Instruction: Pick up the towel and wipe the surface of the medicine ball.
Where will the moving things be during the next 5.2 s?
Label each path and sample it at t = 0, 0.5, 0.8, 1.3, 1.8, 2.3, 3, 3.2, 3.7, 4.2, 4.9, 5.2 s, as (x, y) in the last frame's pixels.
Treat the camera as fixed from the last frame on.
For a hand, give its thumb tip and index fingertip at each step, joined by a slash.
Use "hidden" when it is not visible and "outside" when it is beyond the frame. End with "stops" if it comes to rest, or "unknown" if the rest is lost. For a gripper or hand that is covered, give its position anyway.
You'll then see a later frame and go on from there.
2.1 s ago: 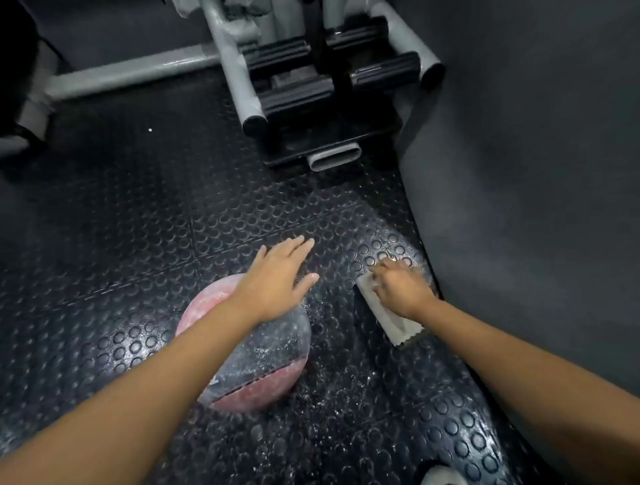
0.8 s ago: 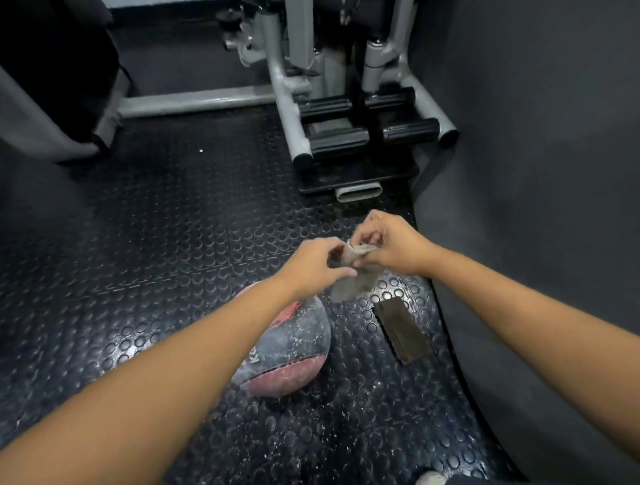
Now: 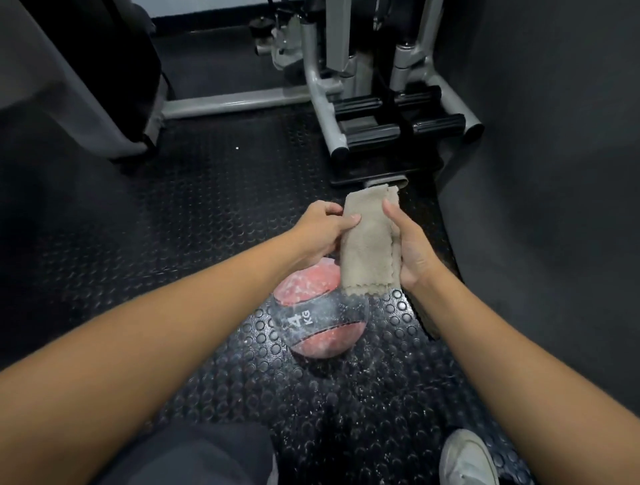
beige towel: (370, 240) (402, 296) (396, 291) (367, 281) (362, 285) (369, 286) (362, 282) (352, 278) (351, 283) (353, 274) (355, 280) (352, 284)
red and black medicine ball: (320, 308) (322, 308) (319, 307) (318, 307) (317, 307) (318, 307) (315, 304) (313, 303) (311, 300) (311, 300) (306, 298) (304, 297)
left hand: (359, 220)/(349, 217) (343, 295)/(334, 259) (348, 320)/(331, 269) (345, 323)/(333, 269) (342, 321)/(328, 271) (343, 320)/(329, 270) (337, 309)/(315, 265) (334, 308)/(312, 268) (330, 300)/(307, 264) (331, 302)/(307, 264) (323, 294)/(305, 251) (323, 290)/(301, 252)
right hand: (376, 204)/(347, 218) (394, 258)/(391, 264) (386, 291)/(387, 294) (369, 289)/(352, 273) (366, 295)/(347, 280) (374, 293)/(355, 279) (367, 289)/(348, 277) (356, 283)/(335, 272) (355, 289)/(338, 278) (358, 281)/(339, 268) (356, 285)/(340, 274) (352, 287)/(337, 278)

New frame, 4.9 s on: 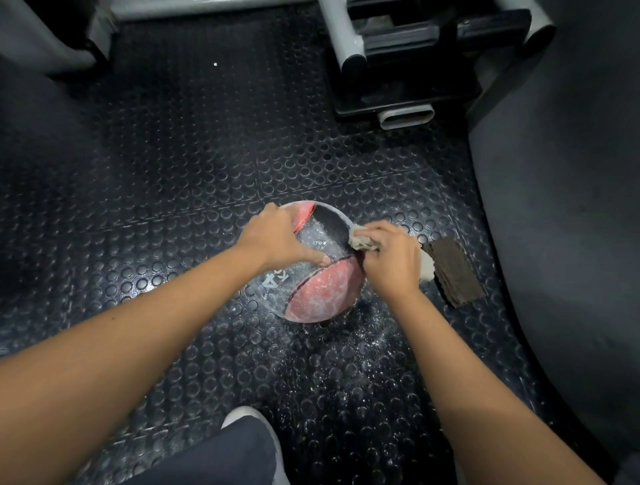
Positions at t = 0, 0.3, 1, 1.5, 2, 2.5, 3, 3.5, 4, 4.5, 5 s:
beige towel: (371, 243) (367, 248) (369, 252) (361, 243) (361, 255) (370, 253) (354, 246) (360, 253) (364, 241) (351, 234) (355, 241)
red and black medicine ball: (306, 262) (303, 261) (302, 262) (299, 261) (302, 263) (304, 269) (304, 274) stops
left hand: (331, 263)/(305, 204) (331, 259)/(300, 205) (323, 259)/(298, 202) (324, 260)/(299, 205) (318, 265)/(294, 207) (318, 281)/(292, 214) (319, 298)/(296, 232) (320, 303)/(298, 237) (322, 306)/(303, 235) (323, 305)/(308, 225) (318, 307)/(307, 223)
right hand: (372, 249)/(352, 234) (367, 252)/(348, 240) (368, 257)/(349, 243) (362, 253)/(343, 237) (367, 268)/(345, 247) (374, 263)/(353, 244) (363, 257)/(336, 238) (369, 266)/(343, 248) (373, 252)/(347, 236) (358, 243)/(332, 230) (366, 252)/(338, 239)

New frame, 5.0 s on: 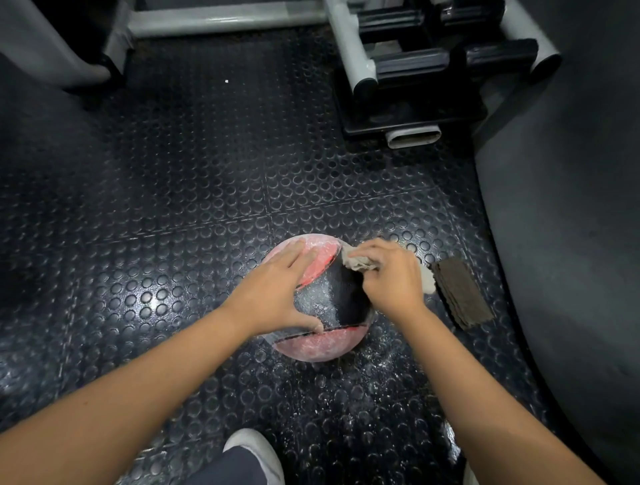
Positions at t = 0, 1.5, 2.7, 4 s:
red and black medicine ball: (315, 298) (314, 296) (311, 288) (314, 279)
left hand: (329, 329)/(319, 243) (328, 324)/(319, 241) (324, 304)/(310, 229) (320, 281)/(318, 227)
right hand: (377, 273)/(349, 259) (371, 280)/(342, 264) (360, 275)/(354, 272) (371, 268)/(360, 258)

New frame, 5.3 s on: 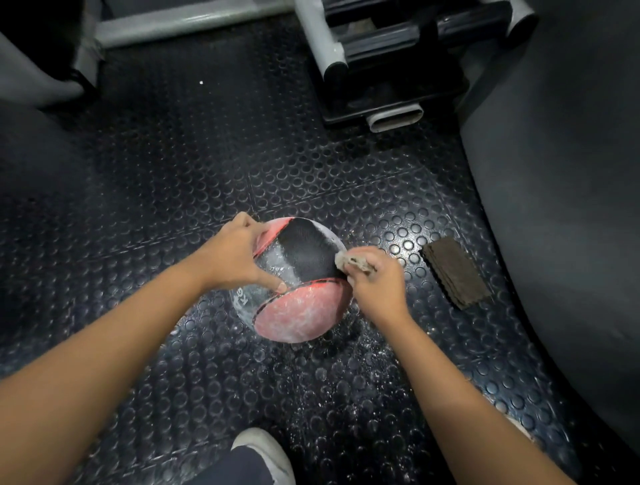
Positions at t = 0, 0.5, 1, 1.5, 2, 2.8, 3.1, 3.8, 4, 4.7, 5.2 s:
beige towel: (355, 263) (360, 247) (341, 236) (348, 253) (362, 256) (362, 255) (357, 257) (352, 254) (362, 255) (382, 281) (373, 286)
red and black medicine ball: (292, 280) (296, 283) (294, 285) (293, 288) (298, 290) (298, 293) (295, 292) (297, 291) (298, 293) (294, 288) (290, 288)
left hand: (291, 291)/(273, 226) (298, 295)/(277, 242) (292, 304)/(274, 239) (295, 310)/(277, 242) (300, 314)/(283, 247) (302, 321)/(288, 252) (299, 320)/(285, 249) (301, 317)/(285, 249) (303, 319)/(286, 251) (296, 308)/(277, 243) (294, 311)/(272, 246)
right hand: (348, 270)/(338, 265) (356, 252)/(346, 251) (335, 240)/(328, 239) (346, 261)/(335, 255) (356, 262)/(345, 257) (356, 259)/(346, 260) (349, 263)/(342, 261) (344, 256)/(339, 258) (355, 256)/(348, 258) (370, 254)/(364, 263) (336, 265)/(344, 258)

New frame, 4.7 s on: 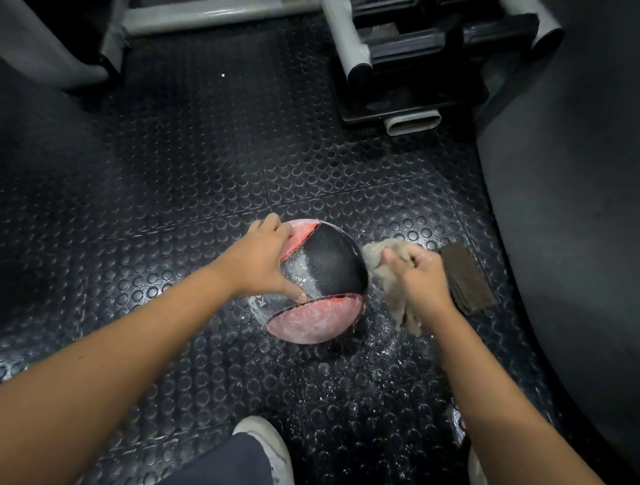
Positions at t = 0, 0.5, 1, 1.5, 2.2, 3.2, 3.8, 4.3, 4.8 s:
beige towel: (394, 280) (385, 284) (372, 279) (364, 240) (366, 243) (349, 231) (370, 247) (362, 242) (349, 252)
red and black medicine ball: (307, 281) (304, 281) (302, 287) (307, 290) (308, 291) (303, 289) (306, 288) (301, 283) (292, 273)
left hand: (309, 300)/(293, 236) (306, 303)/(287, 239) (301, 316)/(287, 253) (301, 326)/(302, 252) (300, 328)/(305, 251) (293, 324)/(299, 246) (297, 320)/(302, 243) (291, 308)/(289, 236) (276, 285)/(260, 242)
right hand: (384, 253)/(377, 261) (351, 261)/(358, 255) (338, 262)/(357, 268) (345, 249)/(346, 243) (362, 254)/(349, 248) (343, 243)/(330, 234) (365, 255)/(351, 248) (360, 255)/(347, 242) (347, 263)/(335, 247)

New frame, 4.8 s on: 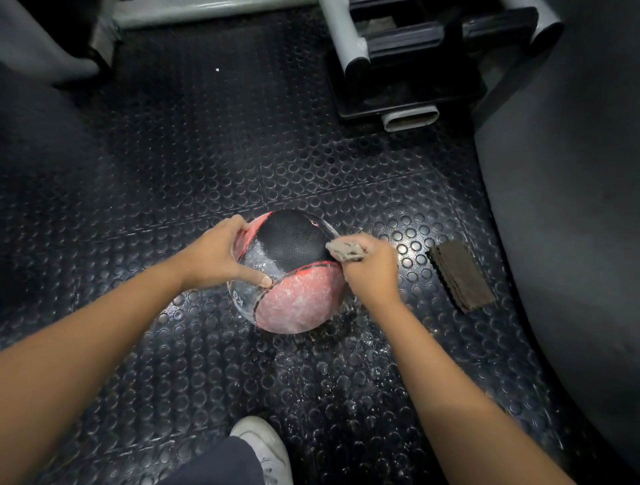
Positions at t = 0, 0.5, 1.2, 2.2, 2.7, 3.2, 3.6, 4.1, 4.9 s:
beige towel: (347, 251) (366, 260) (360, 260) (375, 252) (353, 249) (337, 248) (339, 240) (343, 243) (395, 372)
left hand: (274, 284)/(256, 241) (279, 283)/(259, 240) (276, 283)/(257, 242) (274, 286)/(256, 242) (275, 290)/(257, 245) (274, 288)/(253, 243) (274, 286)/(256, 240) (276, 291)/(260, 237) (235, 198)/(236, 219)
right hand: (345, 262)/(333, 246) (365, 270)/(352, 254) (354, 272)/(342, 254) (365, 243)/(369, 258) (358, 264)/(342, 239) (346, 262)/(328, 235) (348, 255)/(329, 231) (350, 255)/(333, 238) (383, 307)/(380, 308)

